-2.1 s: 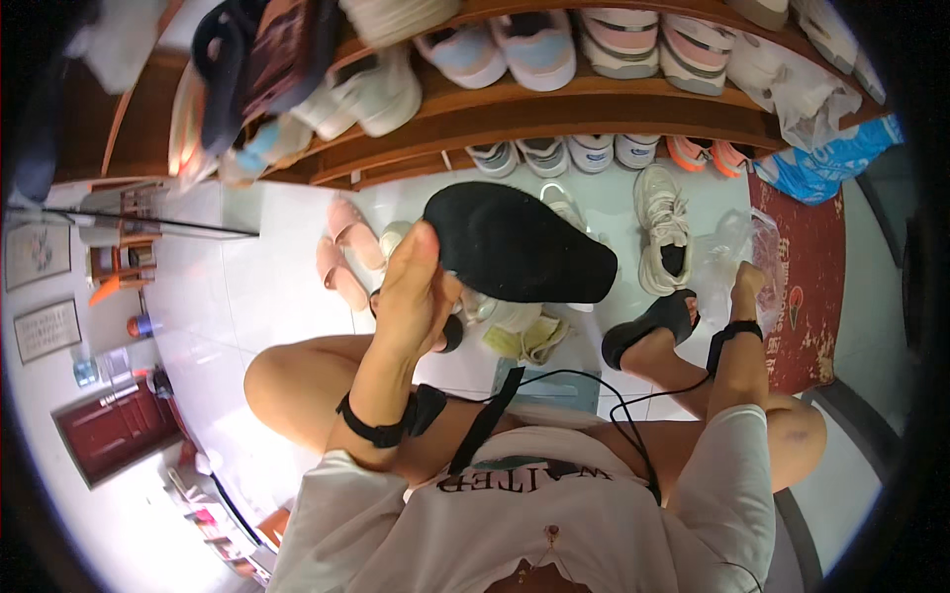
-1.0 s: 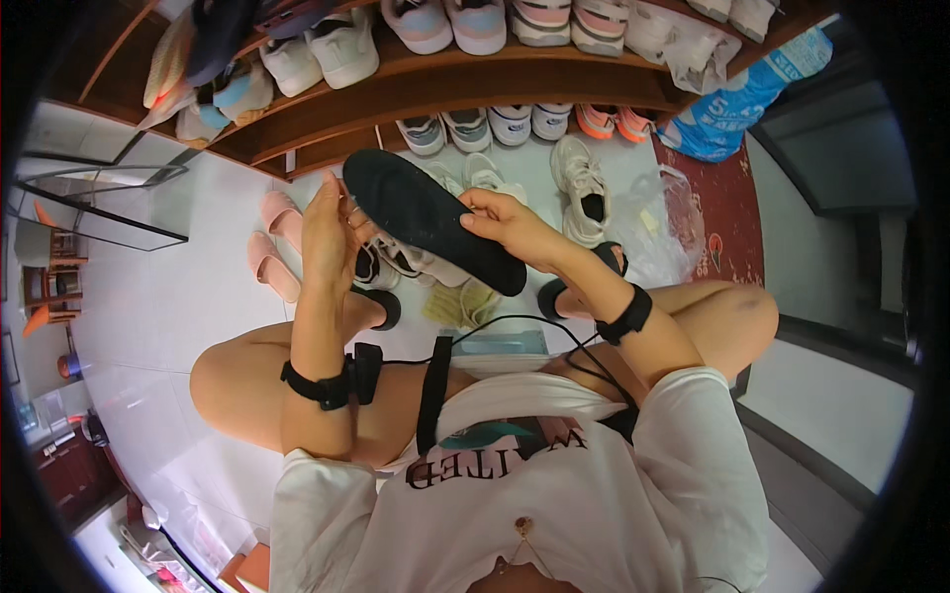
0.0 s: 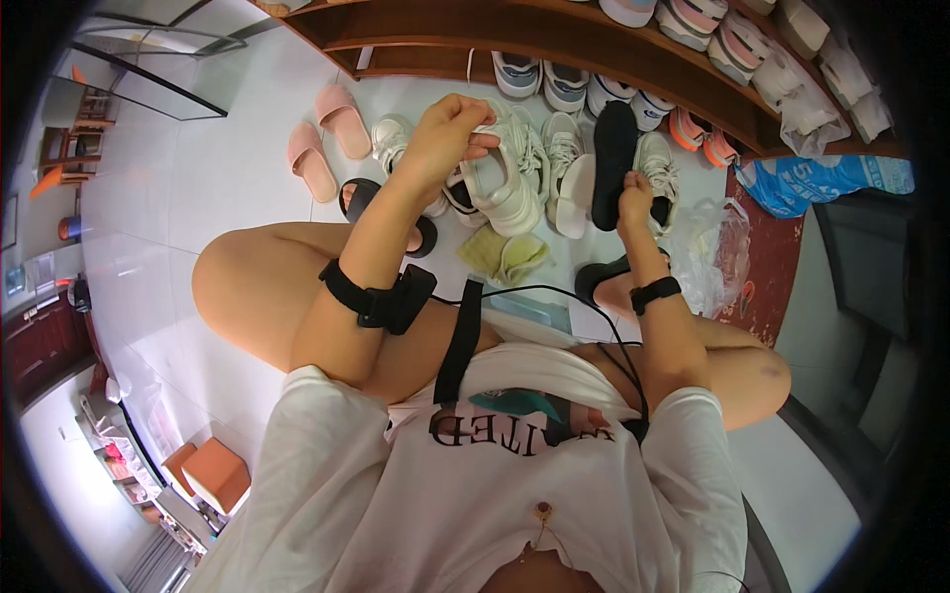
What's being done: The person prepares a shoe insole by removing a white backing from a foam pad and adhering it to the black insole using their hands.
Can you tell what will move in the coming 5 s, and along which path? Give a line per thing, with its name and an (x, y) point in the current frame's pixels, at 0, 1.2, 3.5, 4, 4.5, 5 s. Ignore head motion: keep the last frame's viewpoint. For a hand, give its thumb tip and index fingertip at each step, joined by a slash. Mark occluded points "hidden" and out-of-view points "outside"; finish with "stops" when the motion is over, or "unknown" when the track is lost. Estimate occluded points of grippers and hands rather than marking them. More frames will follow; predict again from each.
black insole: (613, 163) (622, 210) stops
white backing paper: (573, 196) (593, 165) (733, 245) stops
left hand: (482, 104)/(489, 114) (547, 156)/(527, 141) (548, 219)/(539, 215) (533, 217)/(529, 211) stops
right hand: (628, 172)/(622, 170) (607, 144)/(602, 147) (672, 218)/(676, 215) (642, 215)/(645, 213) stops

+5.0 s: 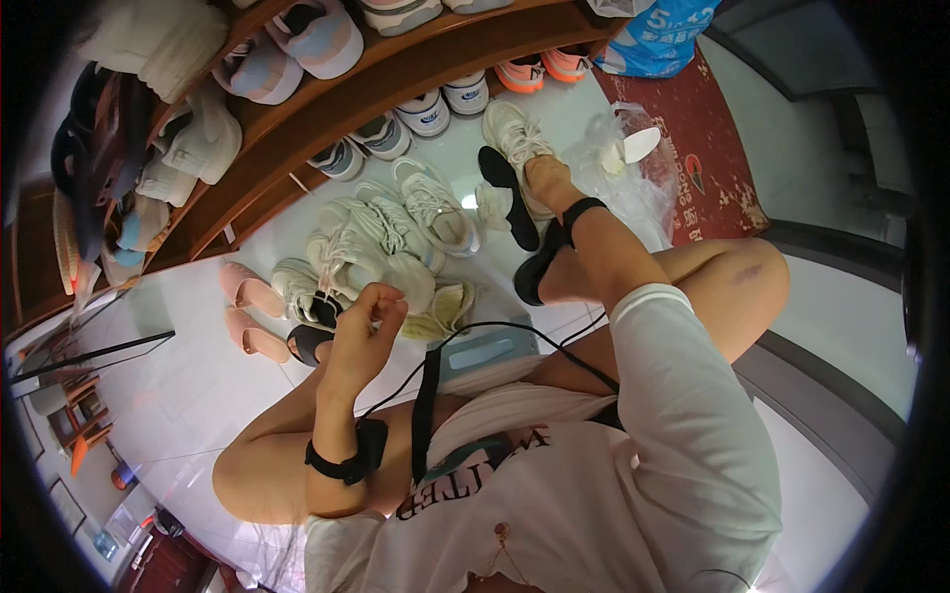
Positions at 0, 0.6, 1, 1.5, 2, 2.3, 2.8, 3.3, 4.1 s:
white lace-up sneaker: (520, 151) (522, 151) (521, 151) (518, 152) (501, 163) (538, 147) (540, 185) stops
black insole with tan underside: hidden hidden hidden hidden hidden (549, 200) (537, 202) (439, 272) (384, 244)
cream foam pad: hidden hidden hidden hidden hidden hidden (526, 172) (432, 189) (365, 159)
left hand: (402, 308)/(398, 299) (403, 315)/(396, 308) (386, 330)/(380, 322) (509, 251)/(504, 246) (535, 178)/(545, 195) (521, 163)/(555, 180) (523, 183)/(526, 162) (420, 210)/(416, 160) (373, 255)/(367, 230)
right hand: (534, 177)/(535, 173) (534, 174)/(539, 172) (534, 165)/(536, 163) (545, 184)/(539, 169) (559, 198)/(554, 185) (570, 209)/(563, 200) (558, 268)/(553, 251) (466, 172)/(464, 165) (371, 91)/(359, 119)

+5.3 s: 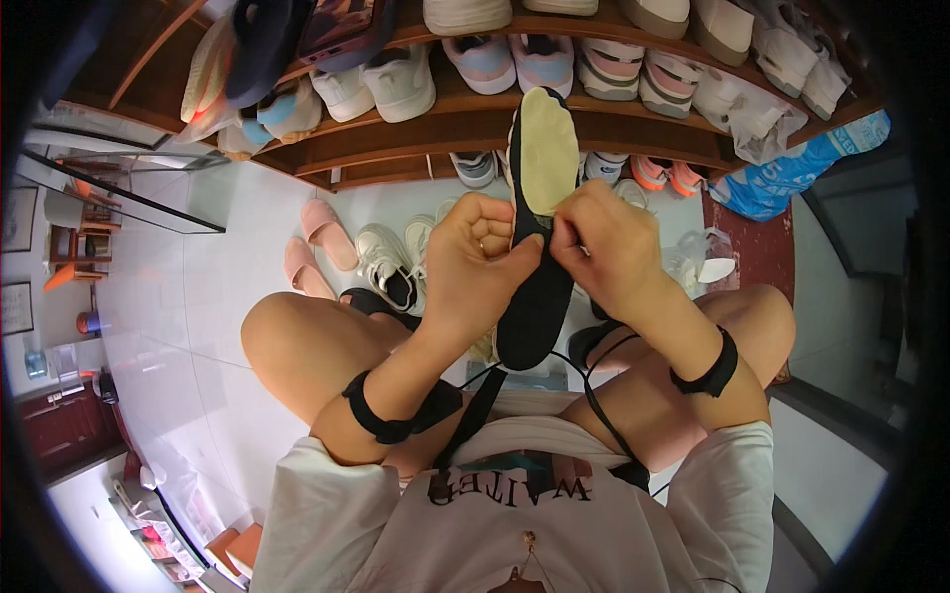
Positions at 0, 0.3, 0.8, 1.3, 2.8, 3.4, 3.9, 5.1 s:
black insole with tan underside: (537, 245) (537, 245) (543, 256) (552, 268) (538, 269) (547, 262) (537, 265) (547, 214)
cream foam pad: (546, 153) (564, 152) (562, 164) (552, 167) (546, 183) (553, 194) (554, 200) (539, 206)
left hand: (537, 238)/(517, 218) (532, 241)/(521, 217) (533, 243)/(522, 226) (537, 226)/(528, 230) (526, 236)/(519, 177) (534, 253)/(539, 180) (529, 261)/(540, 187) (513, 223)/(517, 246)
right hand: (564, 227)/(567, 218) (572, 220)/(577, 215) (547, 233)/(570, 218) (556, 241)/(563, 233) (538, 245)/(547, 232) (564, 195)/(556, 208) (566, 205)/(560, 213) (530, 260)/(551, 250)

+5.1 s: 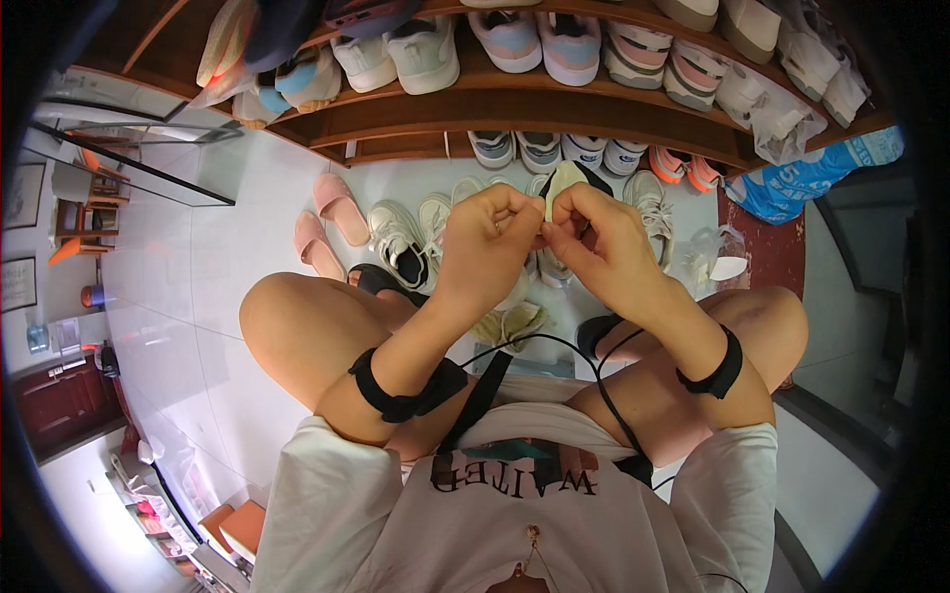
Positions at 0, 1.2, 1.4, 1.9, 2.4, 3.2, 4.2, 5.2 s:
black insole with tan underside: (572, 193) (575, 173) (577, 169) (598, 164) (586, 172) (557, 201) (557, 201) (557, 215)
cream foam pad: (564, 184) (567, 165) (569, 168) (580, 169) (576, 175) (554, 187) (560, 187) (568, 210)
left hand: (537, 199)/(540, 223) (549, 202)/(550, 207) (553, 214)/(551, 217) (550, 208)/(549, 217) (556, 213)/(551, 216) (558, 223)/(543, 227) (550, 211)/(545, 232) (541, 222)/(539, 246)
right hand: (552, 238)/(574, 229) (561, 212)/(563, 211) (565, 223)/(572, 222) (570, 219)/(582, 221) (569, 226)/(581, 224) (565, 236)/(578, 241) (577, 201)/(580, 228) (572, 220)/(578, 231)

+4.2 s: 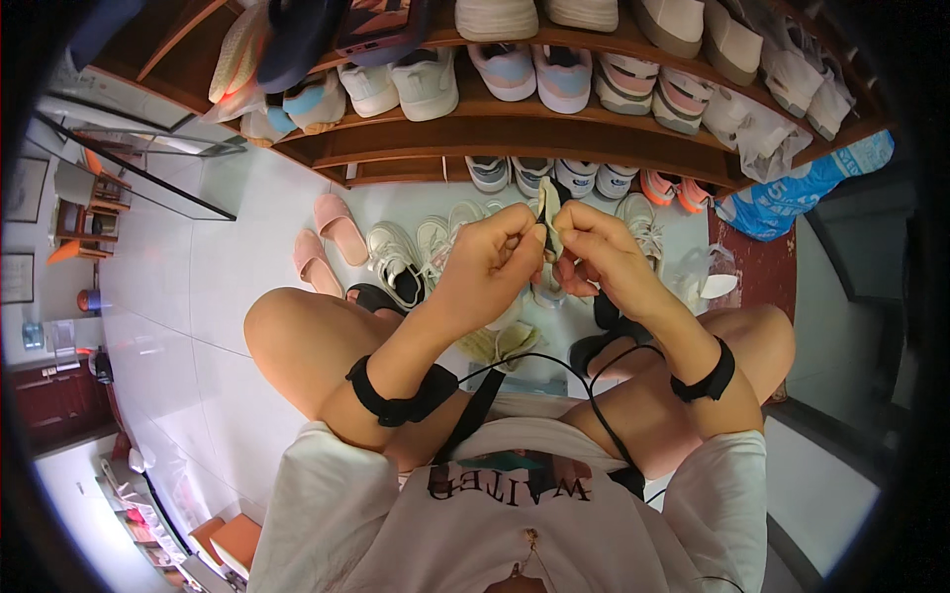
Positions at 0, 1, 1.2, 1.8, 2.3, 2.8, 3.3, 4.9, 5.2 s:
black insole with tan underside: (548, 225) (547, 239) (559, 240) (540, 255) (548, 269) (553, 270) (543, 261) (558, 294) (557, 274)
cream foam pad: (551, 212) (558, 234) (554, 234) (546, 244) (547, 247) (570, 271) (560, 261) (581, 293) (588, 275)
left hand: (541, 235)/(537, 255) (533, 245)/(530, 268) (536, 248)/(533, 271) (533, 239)/(527, 263) (539, 257)/(535, 275) (542, 260)/(539, 278) (524, 266)/(516, 279) (555, 262)/(548, 282) (545, 238)/(544, 265)
right hand: (566, 225)/(570, 250) (562, 243)/(567, 254) (563, 264)/(577, 262) (561, 244)/(553, 262) (555, 260)/(568, 264) (578, 257)/(577, 277) (576, 260)/(564, 285) (581, 264)/(583, 278) (601, 236)/(591, 256)

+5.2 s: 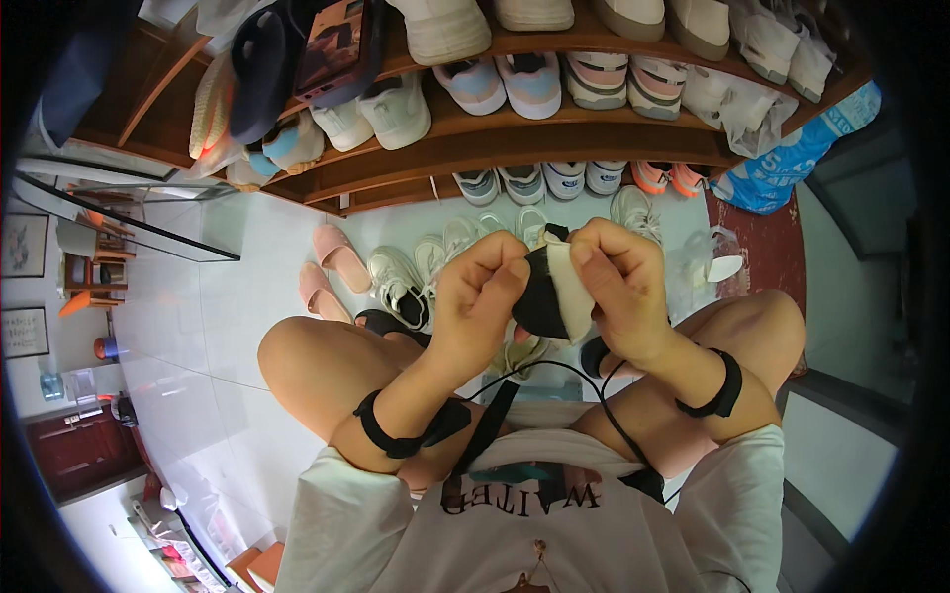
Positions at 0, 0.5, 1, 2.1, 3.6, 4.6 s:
black insole with tan underside: (536, 294) (529, 252) (535, 250) (558, 306) (531, 297) (519, 234)
cream foam pad: (568, 291) (555, 260) (547, 283) (572, 316) (565, 302) (536, 245)
left hand: (520, 259)/(522, 286) (496, 264)/(493, 283) (525, 283)/(507, 288) (551, 298)/(537, 315) (513, 283)/(508, 305) (505, 247)/(511, 269)
right hand: (577, 249)/(570, 269) (578, 224)/(567, 243) (545, 237)/(544, 254) (567, 287)/(570, 295) (575, 250)/(573, 279) (543, 308)/(542, 297)

